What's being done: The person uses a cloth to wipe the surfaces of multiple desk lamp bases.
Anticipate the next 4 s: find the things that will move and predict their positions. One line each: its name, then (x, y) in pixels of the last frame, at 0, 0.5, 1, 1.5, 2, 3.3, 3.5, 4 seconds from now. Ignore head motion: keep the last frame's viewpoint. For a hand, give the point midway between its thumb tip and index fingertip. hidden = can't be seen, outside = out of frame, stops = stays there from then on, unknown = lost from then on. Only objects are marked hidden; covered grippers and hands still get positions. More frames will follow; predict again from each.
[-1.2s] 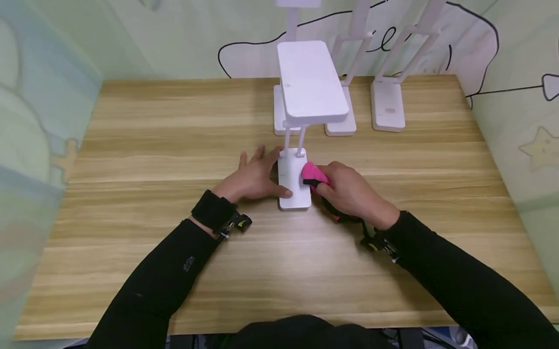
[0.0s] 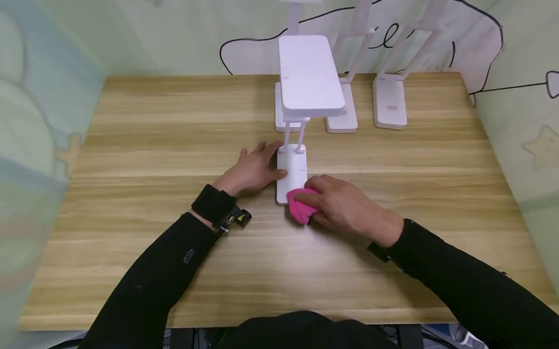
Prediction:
pink and black cloth: (303, 205) (303, 210) (300, 179) (296, 204) (329, 200) (324, 174) (329, 202) (319, 165)
right hand: (306, 198) (306, 203) (303, 179) (300, 204) (311, 199) (316, 156) (318, 180) (315, 148)

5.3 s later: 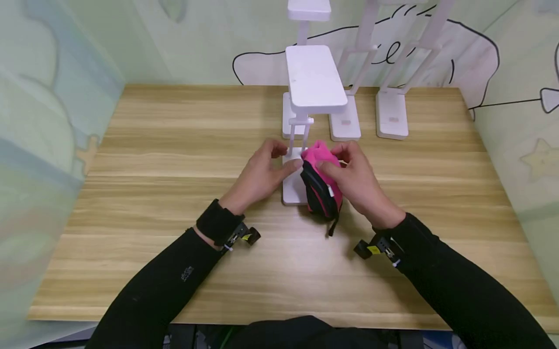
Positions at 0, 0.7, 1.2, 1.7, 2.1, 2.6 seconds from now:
pink and black cloth: (321, 181) (267, 157) (290, 168) (288, 169) (266, 149) hidden
left hand: (300, 156) (273, 158) (290, 164) (293, 164) (272, 149) unknown
right hand: (329, 157) (315, 182) (308, 189) stops

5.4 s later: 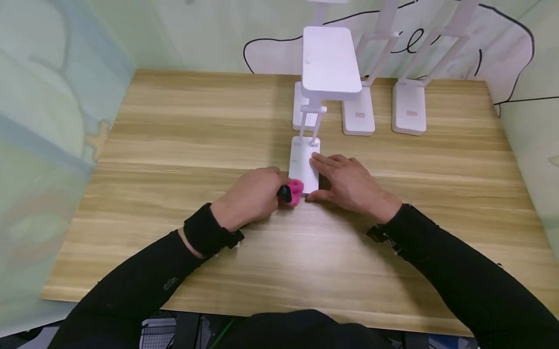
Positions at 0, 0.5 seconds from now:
pink and black cloth: (290, 193) (281, 154)
left hand: (286, 189) (290, 144)

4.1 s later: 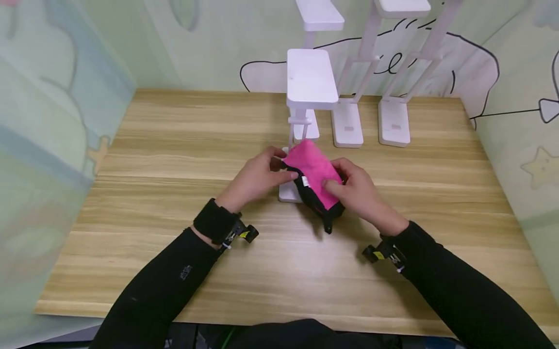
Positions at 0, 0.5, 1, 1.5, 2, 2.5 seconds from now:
white folding desk lamp: (300, 121) (299, 121) (261, 109) (245, 76) (254, 64) (254, 64)
pink and black cloth: (314, 179) (335, 182) (327, 181) (320, 182) (304, 175) (299, 193)
left hand: (299, 167) (306, 188) (277, 175) (262, 141) (270, 130) (268, 129)
right hand: (330, 175) (351, 176) (343, 177) (335, 178) (322, 175) (307, 201)

